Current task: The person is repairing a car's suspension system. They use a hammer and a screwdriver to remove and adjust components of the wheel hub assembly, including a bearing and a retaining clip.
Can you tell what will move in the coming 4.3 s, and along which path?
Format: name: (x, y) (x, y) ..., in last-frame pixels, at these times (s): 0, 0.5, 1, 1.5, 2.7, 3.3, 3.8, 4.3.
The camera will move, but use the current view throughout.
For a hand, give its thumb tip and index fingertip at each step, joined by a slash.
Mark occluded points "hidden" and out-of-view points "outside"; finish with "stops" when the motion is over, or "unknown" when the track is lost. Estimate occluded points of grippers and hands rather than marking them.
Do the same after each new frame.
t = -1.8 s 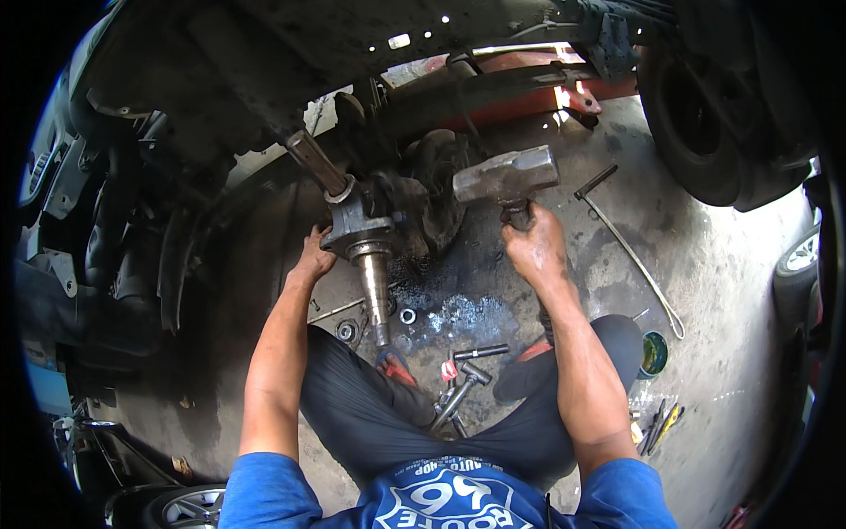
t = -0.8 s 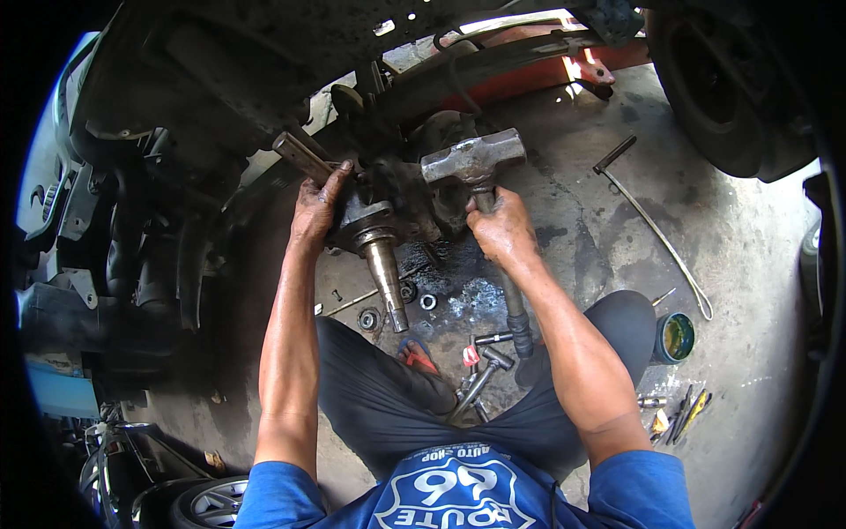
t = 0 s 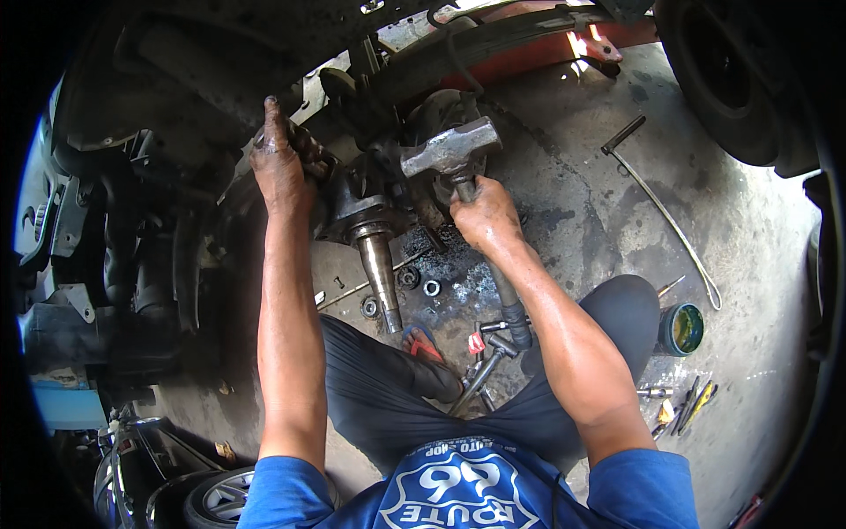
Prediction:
short steel sledgehammer: (464, 185) (459, 189) (439, 189) (461, 176) (452, 186) (495, 198) (553, 320) (582, 333)
steering knuckle with spindle: (362, 216) (362, 216) (362, 216) (362, 216) (362, 216) (362, 216) (436, 232) (457, 243)
steel kingpin: (299, 148) (304, 149) (302, 150) (300, 148) (290, 152) (361, 150) (369, 164) (369, 164)
left hand: (273, 103)/(290, 132) (280, 100)/(286, 138) (284, 104)/(287, 144) (277, 113)/(284, 144) (283, 121)/(287, 152) (349, 153)/(338, 137) (443, 292)/(433, 301) (482, 302)/(462, 309)
right hand: (454, 199)/(459, 196) (453, 202)/(458, 191) (431, 199)/(437, 194) (456, 188)/(459, 186) (445, 203)/(446, 193) (486, 231)/(484, 222) (542, 363)/(542, 354) (564, 390)/(572, 375)

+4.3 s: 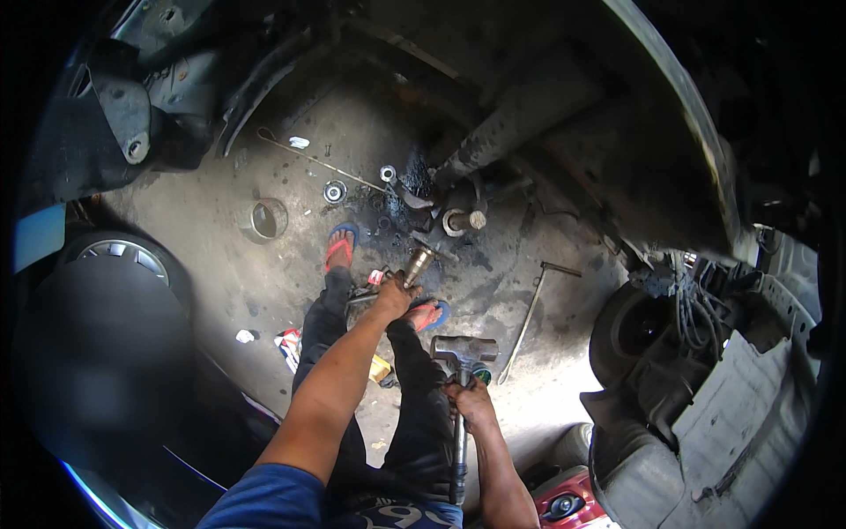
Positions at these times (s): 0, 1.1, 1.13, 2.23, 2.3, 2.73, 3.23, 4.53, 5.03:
short steel sledgehammer: (464, 374) (443, 412) (441, 412) (403, 411) (404, 411) (413, 416) (406, 411) (405, 354) (423, 294)
steel kingpin: (468, 221) (460, 229) (458, 226) (423, 185) (423, 184) (423, 189) (414, 188) (430, 200) (419, 192)
left hand: (420, 290)/(403, 276) (458, 248)/(470, 216) (456, 247)/(470, 215) (419, 189)/(422, 178) (417, 190)/(424, 176) (418, 201)/(433, 183) (421, 204)/(421, 182) (439, 236)/(439, 197) (443, 242)/(423, 203)
right hand: (443, 386)/(449, 383) (438, 433)/(438, 432) (438, 435)/(438, 435) (382, 420)/(379, 425) (383, 420)/(380, 424) (389, 420)/(389, 426) (384, 417)/(383, 420) (382, 357)/(377, 357) (413, 286)/(409, 291)

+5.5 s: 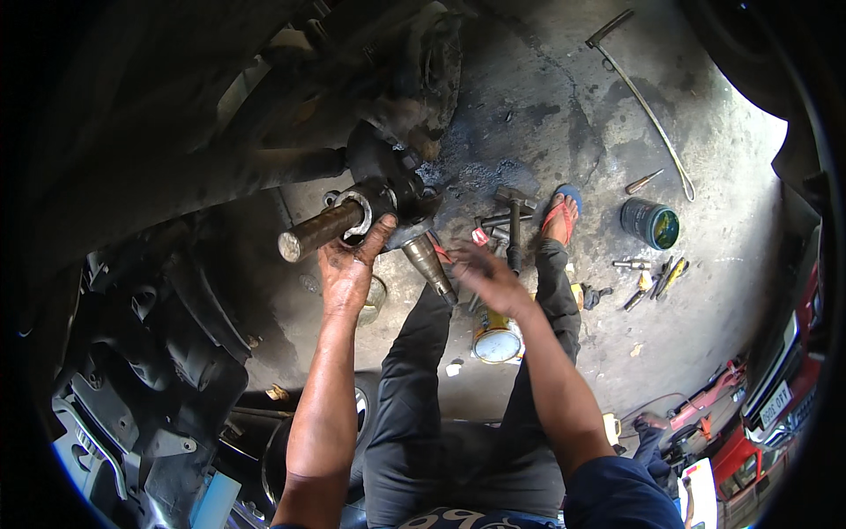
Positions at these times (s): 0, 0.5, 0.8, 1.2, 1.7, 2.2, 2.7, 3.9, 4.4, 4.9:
steering knuckle with spindle: (400, 218) (389, 226) (389, 237) (391, 237) (390, 238) (392, 235) (398, 233) (382, 243) (332, 251) (379, 218)
steel kingpin: (321, 229) (289, 239) (287, 254) (295, 264) (285, 271) (299, 261) (298, 267) (270, 274) (271, 242) (273, 203)
left hand: (394, 218)/(356, 207) (352, 190)/(337, 197) (347, 199)/(324, 209) (349, 207)/(331, 216) (337, 211)/(316, 222) (401, 220)/(360, 212) (400, 232)/(347, 224) (403, 270)/(338, 240) (335, 270)/(265, 264) (407, 227)/(346, 188)
right hand: (452, 271)/(454, 241) (408, 280)/(411, 260) (409, 289)/(415, 267) (414, 293)/(420, 267) (416, 294)/(422, 271) (414, 291)/(422, 268) (440, 225)/(431, 212) (553, 192)/(555, 187) (626, 117)/(626, 118) (630, 176)/(637, 172)

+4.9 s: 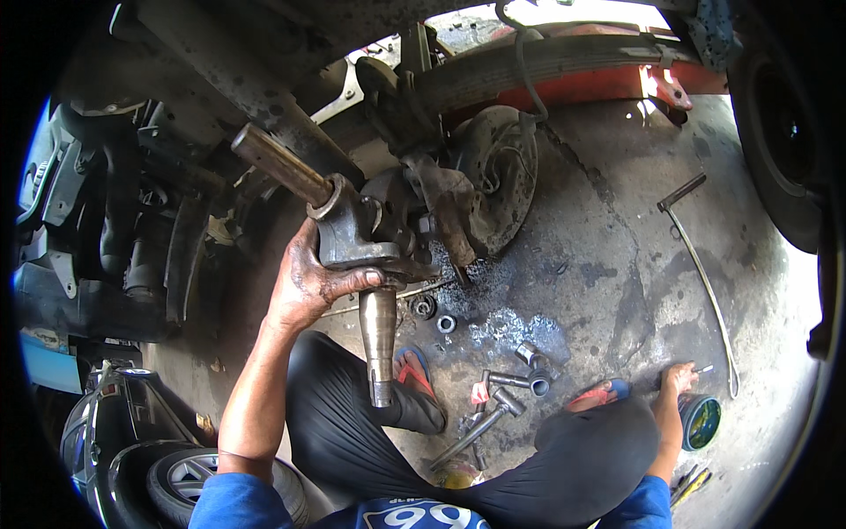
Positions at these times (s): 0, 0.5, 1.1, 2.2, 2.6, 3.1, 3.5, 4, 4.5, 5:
flat screwdriver with brown handle: (690, 374) (549, 206) (449, 270) (453, 295) (451, 310) (447, 290) (447, 287) (449, 286) (453, 271) (444, 244)
steel kingpin: (282, 165) (296, 170) (302, 186) (278, 188) (274, 190) (279, 183) stops
left hand: (388, 281)/(354, 214) (391, 286)/(357, 213) (381, 297)/(356, 226) (385, 299)/(353, 231) (384, 300)/(349, 234) (382, 293)/(352, 228) (384, 300)/(353, 226) (384, 299)/(354, 226) (385, 299)/(355, 230) (381, 297)/(350, 225)
right hand: (674, 377)/(682, 374) (581, 264)/(577, 226) (500, 303)/(480, 293) (485, 335)/(474, 296) (466, 351)/(452, 311) (475, 340)/(461, 278) (477, 333)/(464, 273) (483, 336)/(468, 275) (487, 329)/(474, 261) (473, 291)/(462, 252)

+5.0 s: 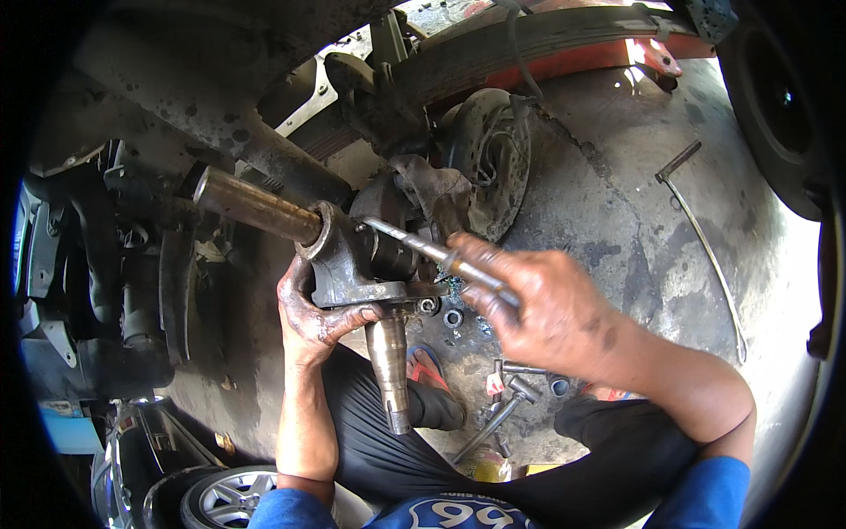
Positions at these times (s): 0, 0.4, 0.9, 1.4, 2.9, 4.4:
flat screwdriver with brown handle: (447, 259) (467, 281) (453, 300) (452, 306) (451, 294) (470, 276)
steel kingpin: (259, 208) (262, 198) (260, 200) (254, 202) (249, 210) (300, 186)
left hand: (386, 317)/(341, 240) (380, 319)/(340, 234) (368, 322)/(340, 240) (370, 321)/(336, 240) (377, 330)/(347, 243) (400, 314)/(367, 232)
right hand: (481, 299)/(464, 259) (501, 315)/(483, 269) (505, 341)/(472, 284) (485, 332)/(466, 282) (470, 316)/(459, 300) (492, 308)/(478, 275)

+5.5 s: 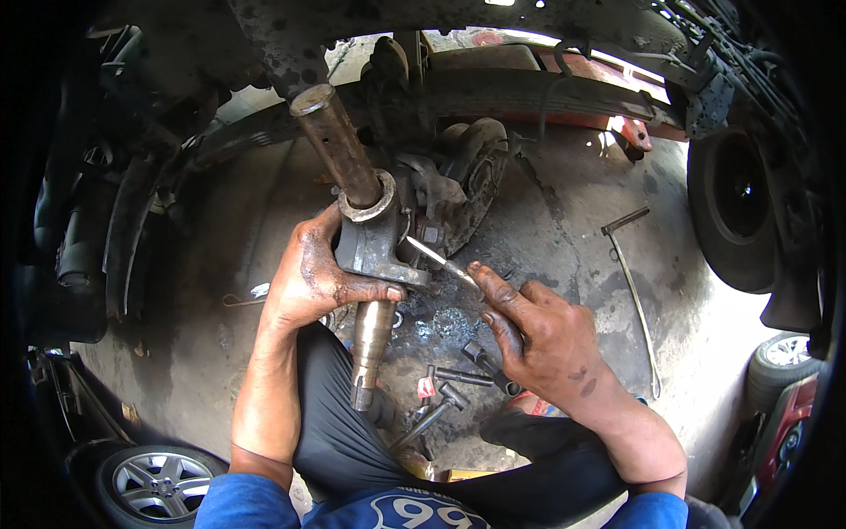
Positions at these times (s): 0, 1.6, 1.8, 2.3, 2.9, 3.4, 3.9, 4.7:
flat screwdriver with brown handle: (464, 275) (457, 266) (454, 258) (461, 256) (524, 373) (489, 393) stops
steering knuckle with spindle: (378, 257) (374, 261) (378, 255) (375, 251) (398, 242) (397, 242) (401, 241) (408, 234)
steel kingpin: (337, 145) (323, 146) (313, 144) (323, 144) (387, 131) (380, 129) (340, 145) (357, 137)
left hand: (403, 301)/(378, 204) (400, 303)/(377, 219) (399, 295)/(373, 211) (399, 294)/(377, 214) (413, 283)/(391, 197) (425, 279)/(391, 204) (424, 278)/(388, 209) (434, 269)/(392, 206)
right hand: (498, 324)/(481, 269) (507, 311)/(479, 264) (491, 291)/(473, 251) (493, 287)/(472, 252) (517, 368)/(528, 348) (461, 157)/(456, 139) (281, 141)/(279, 127) (308, 132)/(304, 117)

